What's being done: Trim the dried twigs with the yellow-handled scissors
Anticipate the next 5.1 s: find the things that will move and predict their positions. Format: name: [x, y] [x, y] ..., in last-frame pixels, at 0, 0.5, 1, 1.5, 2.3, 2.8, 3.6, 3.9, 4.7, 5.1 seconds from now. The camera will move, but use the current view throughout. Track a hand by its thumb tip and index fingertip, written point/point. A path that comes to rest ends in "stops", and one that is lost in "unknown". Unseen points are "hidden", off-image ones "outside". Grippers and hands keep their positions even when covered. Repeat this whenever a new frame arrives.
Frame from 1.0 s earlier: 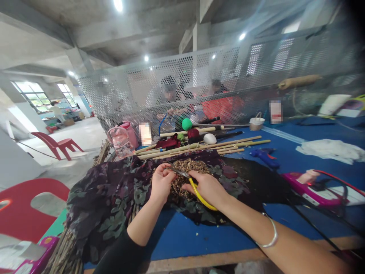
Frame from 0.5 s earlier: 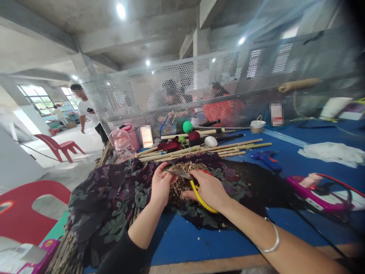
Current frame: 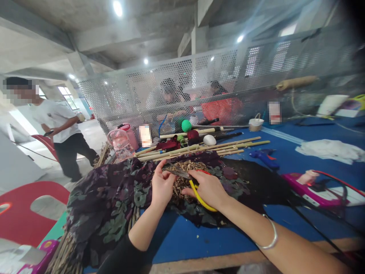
left hand: [177, 172]/[167, 160] [175, 175]/[167, 163] [174, 173]/[166, 162] [178, 174]/[167, 163] [174, 169]/[166, 164] [178, 175]/[165, 164] [154, 168]/[156, 167] [155, 174]/[154, 168] [151, 176]/[151, 173] [160, 176]/[159, 172]

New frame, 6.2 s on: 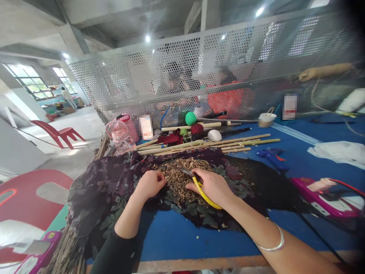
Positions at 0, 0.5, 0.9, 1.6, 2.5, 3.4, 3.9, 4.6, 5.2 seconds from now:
small dried twig pieces: hidden hidden [162, 170] [166, 167] [167, 168] [174, 173] stops
left hand: [164, 180]/[164, 183] [185, 186]/[184, 177] [164, 172]/[167, 166] [166, 167]/[168, 166] [163, 165]/[164, 164] [177, 171]/[173, 173] [176, 172]/[175, 168] [177, 171]/[172, 165] [178, 171]/[171, 167]
right hand: [189, 183]/[192, 172] [192, 178]/[194, 169] [192, 178]/[195, 169] [193, 178]/[194, 169] [188, 186]/[191, 170] [186, 188]/[189, 176] [187, 183]/[193, 182] [183, 189]/[190, 172] [188, 183]/[194, 183]

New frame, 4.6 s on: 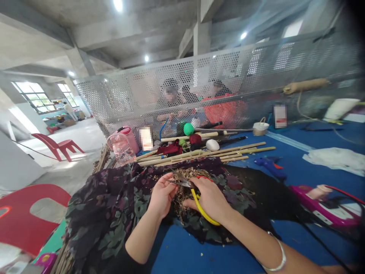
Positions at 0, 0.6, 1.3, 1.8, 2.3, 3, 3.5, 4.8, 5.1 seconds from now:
yellow-handled scissors: [194, 193] [195, 193] [194, 192] [195, 194] [201, 187] [205, 183] [205, 185] stops
left hand: [177, 182]/[172, 176] [178, 182]/[171, 178] [174, 183]/[172, 176] [177, 182]/[171, 177] [170, 195]/[166, 195] [184, 225]/[178, 230] [185, 221]/[183, 222] [179, 189]/[181, 189] [175, 181]/[176, 185]
right hand: [184, 201]/[190, 182] [188, 195]/[195, 194] [187, 199]/[192, 184] [188, 197]/[195, 194] [198, 200]/[204, 190] [198, 185]/[198, 175] [197, 188]/[197, 178] stops

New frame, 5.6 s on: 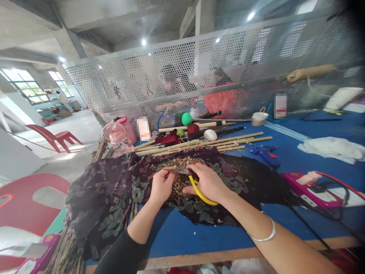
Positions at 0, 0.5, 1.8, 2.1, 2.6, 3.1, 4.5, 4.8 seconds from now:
yellow-handled scissors: [192, 178] [190, 180] [198, 173] [199, 172] [198, 173] [199, 174] [200, 174] [197, 175]
left hand: [175, 170]/[178, 173] [178, 172]/[183, 175] [184, 182]/[188, 176] [163, 168]/[165, 164] [162, 169]/[163, 168] [160, 169]/[162, 166] [170, 161]/[173, 162] [167, 165]/[166, 161]
right hand: [185, 188]/[187, 169] [181, 191]/[184, 170] [191, 179]/[191, 164] stops

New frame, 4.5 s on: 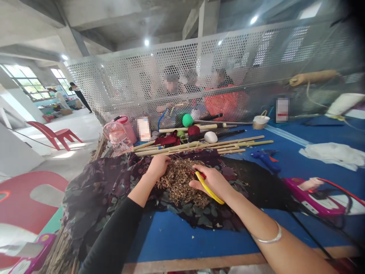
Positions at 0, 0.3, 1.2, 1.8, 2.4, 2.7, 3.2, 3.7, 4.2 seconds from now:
yellow-handled scissors: [200, 177] [197, 177] [190, 181] [190, 180] [188, 181] stops
small dried twig pieces: [169, 161] [164, 165] [171, 169] [174, 169] [173, 171] [175, 174] [175, 175] [174, 173] [173, 173]
left hand: [169, 163]/[172, 164] [166, 166]/[166, 162] [178, 170]/[170, 166] [175, 170]/[176, 169] [177, 171]/[180, 176] [179, 173]/[182, 177] [178, 174]/[182, 178] [177, 174]/[179, 182] [176, 174]/[179, 181]
right hand: [190, 181]/[191, 168] [188, 182]/[189, 169] [183, 188]/[184, 170] [182, 184]/[185, 172] [181, 188]/[184, 172] [179, 191]/[183, 170] [178, 195]/[181, 170] [178, 191]/[180, 176] [179, 190]/[181, 175]

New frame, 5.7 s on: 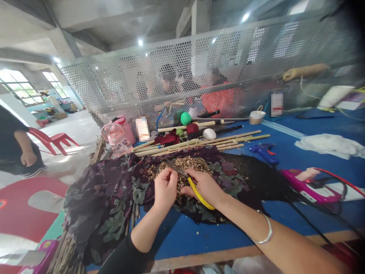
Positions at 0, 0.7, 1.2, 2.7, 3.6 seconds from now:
yellow-handled scissors: [190, 180] [205, 170] [206, 168] [198, 174] [190, 179]
small dried twig pieces: hidden hidden hidden [167, 165] [172, 172]
left hand: [175, 171]/[177, 180] [184, 187]/[185, 178] [167, 176]/[170, 173] [168, 165]/[168, 164] [178, 171]/[178, 172]
right hand: [181, 189]/[182, 176] [196, 177]/[194, 168] [198, 176]/[196, 169] [190, 178]/[192, 167] [181, 192]/[184, 169]

